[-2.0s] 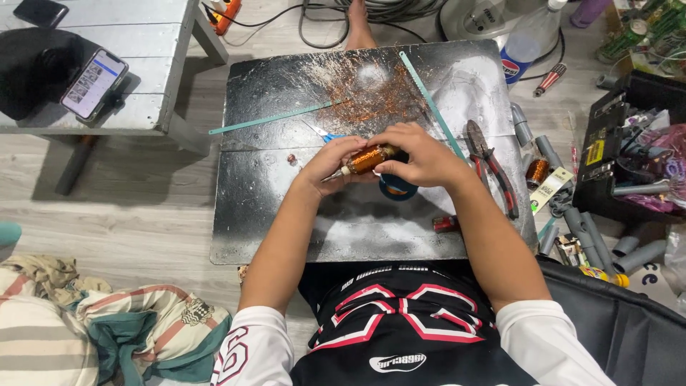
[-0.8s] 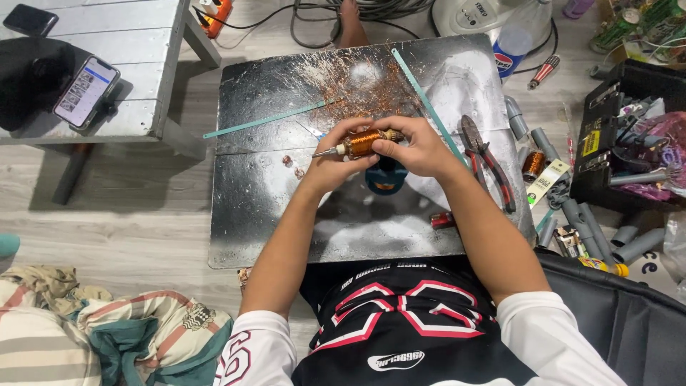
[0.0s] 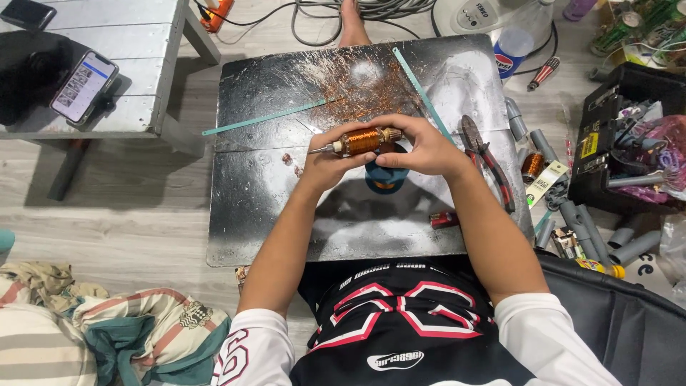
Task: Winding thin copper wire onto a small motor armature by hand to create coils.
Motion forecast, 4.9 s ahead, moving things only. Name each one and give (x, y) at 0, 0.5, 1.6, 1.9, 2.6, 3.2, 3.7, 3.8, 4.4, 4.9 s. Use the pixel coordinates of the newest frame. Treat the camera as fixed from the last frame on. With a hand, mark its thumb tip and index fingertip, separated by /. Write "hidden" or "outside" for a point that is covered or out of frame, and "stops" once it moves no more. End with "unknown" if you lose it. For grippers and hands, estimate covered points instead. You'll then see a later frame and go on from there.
copper-wound motor armature: (361, 140) (362, 142) (368, 147) (368, 148) (371, 149) (387, 140) (390, 138) (390, 140) (385, 146) (383, 157)
left hand: (381, 159)/(371, 126) (380, 158)/(370, 129) (385, 165)/(377, 132) (386, 165)/(378, 132) (384, 165)/(372, 134) (393, 182)/(378, 141) (399, 174)/(383, 164) (396, 176)/(380, 138) (389, 161)/(392, 141) (384, 170)/(384, 139)
right hand: (375, 163)/(367, 126) (374, 160)/(368, 130) (383, 171)/(377, 147) (382, 171)/(377, 145) (373, 168)/(370, 139) (393, 158)/(386, 144) (393, 152)/(396, 153) (394, 154)/(395, 152) (391, 162)/(379, 140) (394, 171)/(380, 149)

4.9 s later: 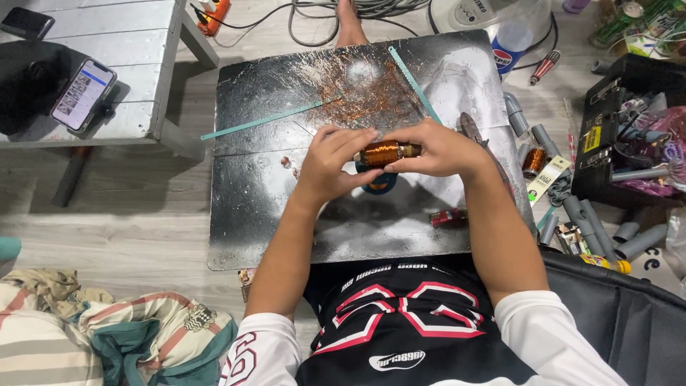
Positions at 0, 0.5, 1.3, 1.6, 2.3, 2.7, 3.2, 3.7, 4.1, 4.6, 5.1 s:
copper-wound motor armature: (379, 153) (383, 172) (377, 164) (370, 147) (355, 134) (357, 143) (358, 144) (353, 141) stops
left hand: (382, 167)/(380, 136) (373, 165)/(378, 143) (375, 162)/(378, 141) (367, 142)/(367, 124) (340, 124)/(353, 109) (344, 134)/(354, 119) (342, 132)/(356, 127) (339, 128)/(349, 127) (346, 132)/(349, 127) (344, 127)/(355, 123) (348, 130)/(350, 127)
right hand: (391, 168)/(377, 146) (396, 184)/(382, 170) (388, 178)/(377, 156) (391, 155)/(384, 117) (376, 137)/(378, 140) (376, 140)/(384, 147) (372, 144)/(371, 128) (374, 140)/(368, 110) (369, 140)/(364, 108) (370, 137)/(365, 112) (369, 135)/(364, 119)

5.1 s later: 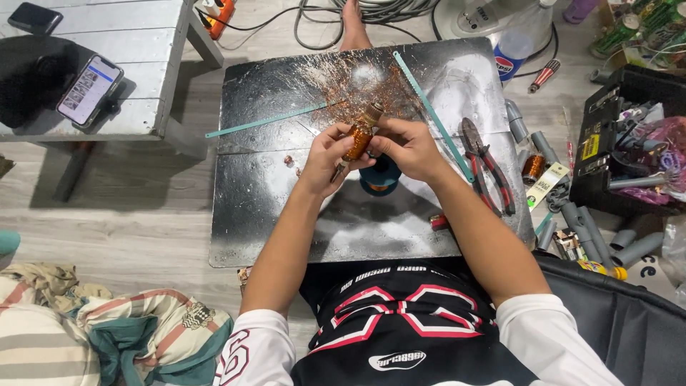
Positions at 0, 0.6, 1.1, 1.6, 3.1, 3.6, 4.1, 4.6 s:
copper-wound motor armature: (357, 142) (358, 140) (352, 144) (353, 147) (351, 153) (348, 151) (338, 148) (334, 147)
blue spool of copper wire: (379, 174) (379, 174) (379, 174) (379, 174) (379, 174) (381, 173) (407, 171) (422, 183)
left hand: (351, 135)/(353, 131) (345, 127)/(353, 124) (347, 131)/(353, 130) (350, 131)/(359, 130) (355, 136)/(359, 133) (348, 133)/(355, 129) (333, 130)/(346, 124) (326, 128)/(341, 121)
right hand: (372, 139)/(367, 124) (370, 139)/(366, 124) (368, 147)/(370, 127) (367, 146)/(374, 135) (367, 147)/(372, 143) (378, 156)/(370, 154) (416, 161)/(433, 151) (418, 154)/(429, 151)

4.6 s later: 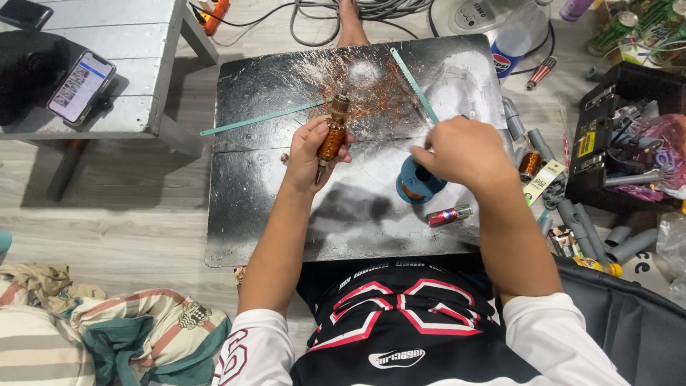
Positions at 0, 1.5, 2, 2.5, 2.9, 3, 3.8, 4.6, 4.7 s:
copper-wound motor armature: (331, 143) (357, 146) (350, 144) (354, 145) (354, 145) (354, 146) (356, 144) (365, 148) (365, 148)
left hand: (323, 123)/(339, 116) (352, 124)/(356, 132) (348, 123)/(350, 128) (346, 123)/(359, 133) (347, 116)/(366, 132) (349, 121)/(365, 132) (347, 118)/(365, 135) (358, 133)/(373, 137) (358, 129)/(372, 130)
right hand: (416, 150)/(427, 147) (367, 133)/(370, 135) (376, 136)/(373, 145) (374, 138)/(376, 145) (372, 139)/(373, 134) (373, 138)/(373, 134) (380, 144)/(378, 132) (382, 149)/(394, 137) (383, 150)/(395, 139)

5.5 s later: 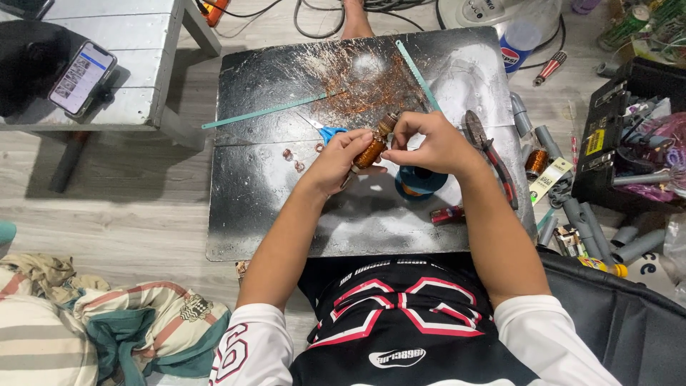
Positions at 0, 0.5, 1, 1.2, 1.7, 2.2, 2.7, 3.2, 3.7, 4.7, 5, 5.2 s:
copper-wound motor armature: (369, 152) (368, 158) (369, 162) (367, 162) (369, 161) (370, 161) (374, 145) (371, 141) (370, 136) (368, 140) stops
left hand: (371, 134)/(380, 136) (369, 134)/(372, 136) (375, 138)/(373, 147) (372, 140)/(368, 143) (373, 138)/(373, 136) (367, 137)/(373, 140) (379, 165)/(380, 124) (381, 163)/(379, 127) (380, 154)/(375, 119) (385, 159)/(378, 123) (385, 159)/(377, 123) (382, 161)/(373, 126)
right hand: (388, 154)/(406, 148) (388, 162)/(371, 124) (383, 167)/(378, 143) (383, 166)/(379, 142) (382, 172)/(372, 140) (384, 170)/(373, 148) (386, 156)/(377, 134) (381, 156)/(377, 121) (379, 158)/(373, 116) (379, 156)/(378, 138) (380, 157)/(376, 129) (382, 157)/(378, 128)

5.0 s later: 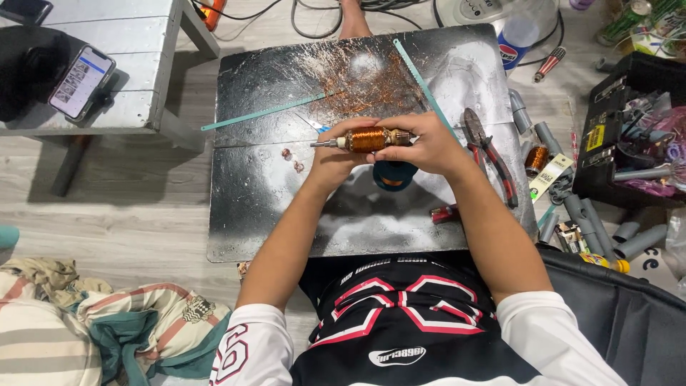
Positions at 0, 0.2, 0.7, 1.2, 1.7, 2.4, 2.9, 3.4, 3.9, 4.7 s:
left hand: (383, 158)/(375, 121) (381, 159)/(371, 125) (382, 164)/(367, 134) (388, 169)/(383, 131) (387, 169)/(379, 129) (390, 174)/(385, 131) (391, 168)/(381, 129) (392, 171)/(379, 132) (391, 170)/(383, 132) (356, 160)/(359, 121)
right hand: (378, 155)/(374, 127) (381, 155)/(376, 126) (382, 158)/(373, 133) (385, 164)/(383, 147) (384, 165)/(377, 140) (384, 162)/(378, 141) (385, 159)/(377, 136) (386, 162)/(375, 137) (385, 160)/(376, 137) (389, 150)/(383, 136)

